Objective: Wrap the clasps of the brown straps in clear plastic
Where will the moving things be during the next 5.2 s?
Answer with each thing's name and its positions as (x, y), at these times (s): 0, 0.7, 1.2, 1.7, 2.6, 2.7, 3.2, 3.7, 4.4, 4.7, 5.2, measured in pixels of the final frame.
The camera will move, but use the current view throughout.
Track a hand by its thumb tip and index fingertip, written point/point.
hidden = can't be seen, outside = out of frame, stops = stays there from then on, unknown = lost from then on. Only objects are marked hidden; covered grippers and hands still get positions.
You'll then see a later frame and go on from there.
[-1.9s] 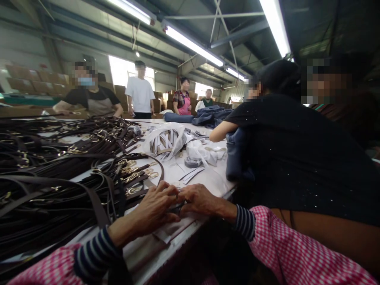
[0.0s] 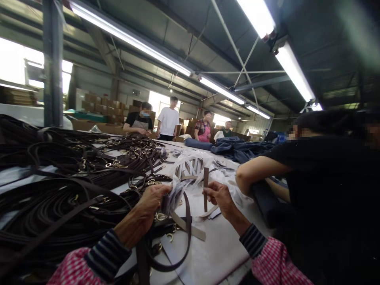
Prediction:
coiled gray strap in clear plastic: (172, 197) (182, 203) (185, 209) (193, 219) (205, 227) (210, 233) (211, 241) (213, 242) (210, 238) (221, 257) (217, 254)
short brown strap piece: (206, 188) (201, 230) (200, 240) (212, 251) (229, 270) (233, 284) hidden hidden (223, 247) (223, 239) hidden
left hand: (177, 187)/(174, 194) (189, 195)/(181, 204) (195, 198)/(185, 210) (203, 210)/(193, 222) (210, 235)/(200, 240) (211, 249)/(211, 255) (214, 268)/(217, 267) unknown
right hand: (203, 189)/(205, 192) (189, 214)/(193, 220) (197, 234)/(194, 248) (209, 256)/(201, 240) (222, 257)/(214, 259) (221, 273)/(214, 264) (224, 278)/(221, 278) (221, 261)/(221, 270) (214, 255)/(219, 261) (217, 250)/(218, 245) (226, 242)/(224, 248)

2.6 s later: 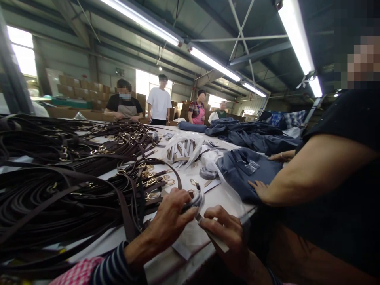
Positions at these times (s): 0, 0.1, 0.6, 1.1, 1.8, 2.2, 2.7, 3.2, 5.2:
coiled gray strap in clear plastic: (193, 203) (199, 207) (201, 213) (201, 214) (199, 211) (207, 227) (204, 224) (209, 222) (197, 213)
short brown strap piece: (214, 236) (217, 246) hidden hidden (210, 218) (210, 211) hidden hidden hidden
left hand: (197, 208)/(188, 214) (199, 220)/(199, 225) (204, 234)/(206, 233) unknown
right hand: (208, 227)/(200, 229) (207, 239)/(201, 233) (211, 242)/(208, 242) (209, 229)/(208, 236) (201, 225)/(207, 229) (204, 221)/(205, 217) (212, 213)/(210, 219) (208, 211)/(210, 221) (207, 220)/(202, 218)

